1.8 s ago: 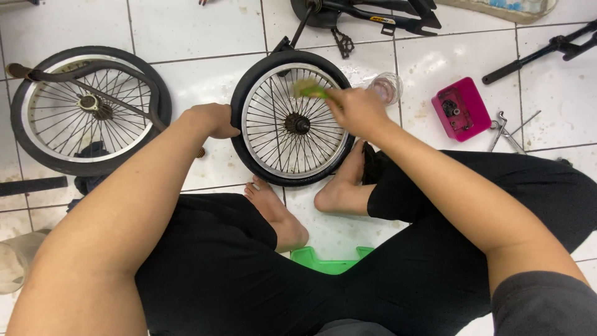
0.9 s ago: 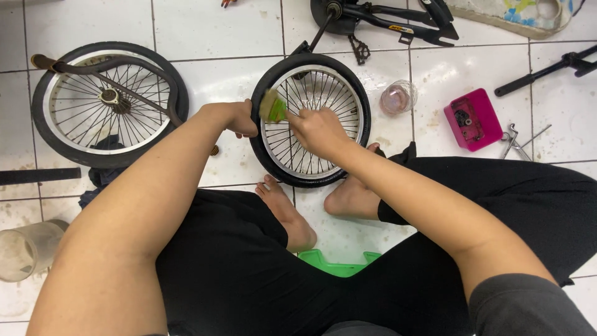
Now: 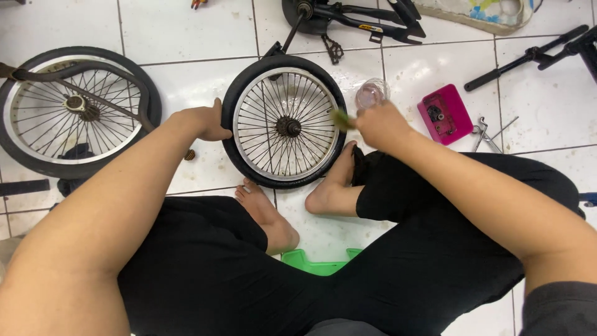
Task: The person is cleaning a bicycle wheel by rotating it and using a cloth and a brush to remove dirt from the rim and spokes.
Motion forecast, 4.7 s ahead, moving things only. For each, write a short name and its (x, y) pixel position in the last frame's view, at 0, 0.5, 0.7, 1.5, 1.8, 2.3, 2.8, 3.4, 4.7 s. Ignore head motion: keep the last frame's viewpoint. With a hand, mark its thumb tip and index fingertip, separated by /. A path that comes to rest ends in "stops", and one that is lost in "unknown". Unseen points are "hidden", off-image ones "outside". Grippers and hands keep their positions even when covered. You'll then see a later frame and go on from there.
green-handled paintbrush: (347, 120) (351, 103) (348, 128) (311, 148) (296, 172) (245, 188) (224, 151) (253, 101) (419, 69)
left hand: (229, 136)/(214, 101) (237, 141)/(221, 98) (238, 141)/(222, 96) (242, 156)/(215, 98) (240, 138)/(220, 95) (250, 123)/(220, 100) (248, 102)/(220, 103) (253, 106)/(222, 102) (240, 130)/(219, 100)
right hand: (367, 129)/(360, 130) (352, 127)/(349, 121) (344, 146)/(347, 144) (331, 157)/(336, 156) (329, 166)/(327, 168) (276, 171)/(289, 176) (266, 127)/(269, 142) (300, 95)/(286, 104) (393, 90)/(390, 88)

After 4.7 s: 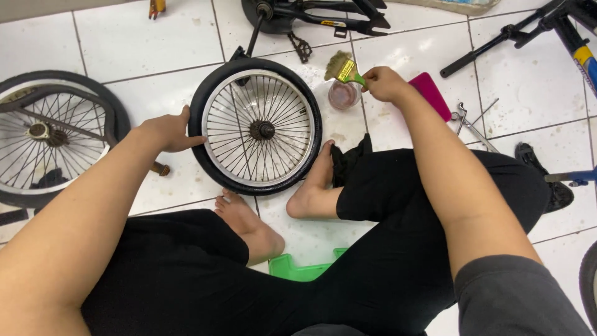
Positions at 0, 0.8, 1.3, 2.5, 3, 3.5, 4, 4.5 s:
green-handled paintbrush: (350, 73) (348, 83) (353, 85) stops
black cloth: (350, 160) (350, 160) (341, 166) (301, 130) (301, 126) (286, 113) (291, 101) (285, 100)
left hand: (208, 140)/(186, 110) (187, 132)/(181, 116) (194, 134)/(185, 117) (198, 137)/(188, 127) (204, 141)/(191, 129) (205, 141)/(198, 105) stops
right hand: (366, 82)/(363, 81) (351, 88)/(358, 93) (339, 157)/(344, 152) (314, 87)/(311, 95) (319, 77)/(316, 86) (302, 71)/(299, 75) (260, 100)/(265, 76) (234, 108)/(245, 80)

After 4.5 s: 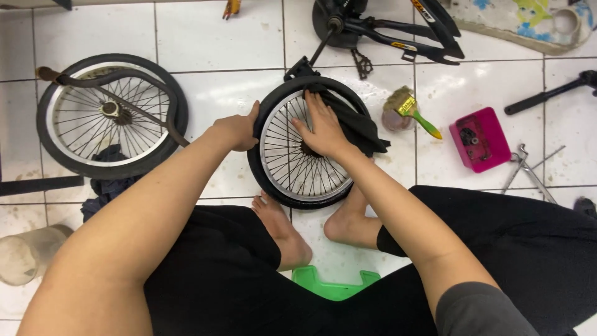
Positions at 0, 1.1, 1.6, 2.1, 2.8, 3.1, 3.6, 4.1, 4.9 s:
black cloth: (355, 124) (311, 129) (308, 146) (311, 150) (278, 174) (291, 105) (275, 106) (278, 193) (323, 194)
left hand: (257, 143)/(255, 107) (247, 152)/(250, 111) (250, 149)/(251, 113) (250, 144)/(247, 124) (246, 149)/(241, 140) (246, 146)/(239, 144) (249, 147)/(242, 139) (247, 146)/(243, 134) (258, 148)/(249, 135)
right hand: (292, 119)/(306, 92) (264, 187)/(255, 159) (295, 226)/(278, 204) (307, 211)/(304, 205) (281, 175)/(278, 173) (312, 99)/(322, 84) (282, 108)/(278, 87) (287, 202)/(276, 190) (325, 196)/(318, 180)

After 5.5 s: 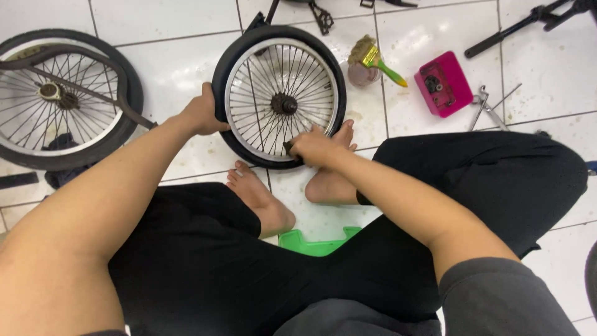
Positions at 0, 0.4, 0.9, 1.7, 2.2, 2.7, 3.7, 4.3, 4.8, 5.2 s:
black cloth: (292, 149) (329, 123) (338, 121) (318, 131) (312, 138) (256, 169) (232, 70) (279, 171) (299, 44) (234, 71)
left hand: (229, 129)/(211, 93) (230, 131)/(211, 92) (229, 124)/(211, 86) (220, 121)/(203, 95) (221, 119)/(207, 96) (220, 123)/(206, 91) (213, 126)/(214, 63) (231, 113)/(208, 59) (229, 119)/(211, 67) (225, 125)/(213, 67)
right hand: (307, 158)/(299, 159) (331, 122)/(345, 116) (323, 142)/(329, 140) (330, 128)/(326, 125) (327, 138)/(326, 139) (265, 178)/(262, 167) (229, 81)/(233, 62) (287, 176)/(285, 169) (290, 47)/(297, 38) (231, 80)/(234, 73)

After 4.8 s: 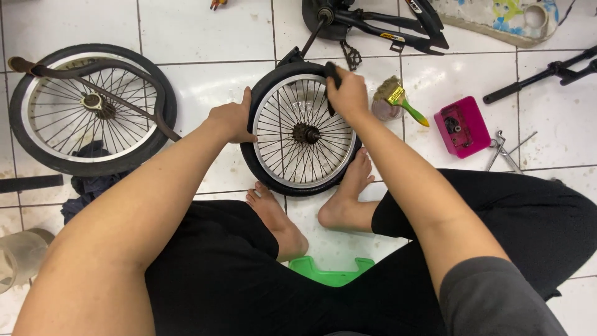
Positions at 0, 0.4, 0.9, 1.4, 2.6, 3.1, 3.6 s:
black cloth: (331, 78) (269, 98) (327, 80) (287, 82) (251, 134) (295, 151) (306, 80)
left hand: (258, 142)/(247, 93) (255, 147)/(249, 92) (256, 140)/(246, 94) (255, 139)/(247, 91) (257, 104)/(249, 90) (250, 138)/(249, 91) (245, 143)/(249, 85)
right hand: (323, 81)/(330, 73) (265, 106)/(268, 100) (324, 86)/(330, 74) (283, 93)/(283, 79) (256, 148)/(253, 135) (292, 162)/(291, 157) (305, 86)/(309, 70)

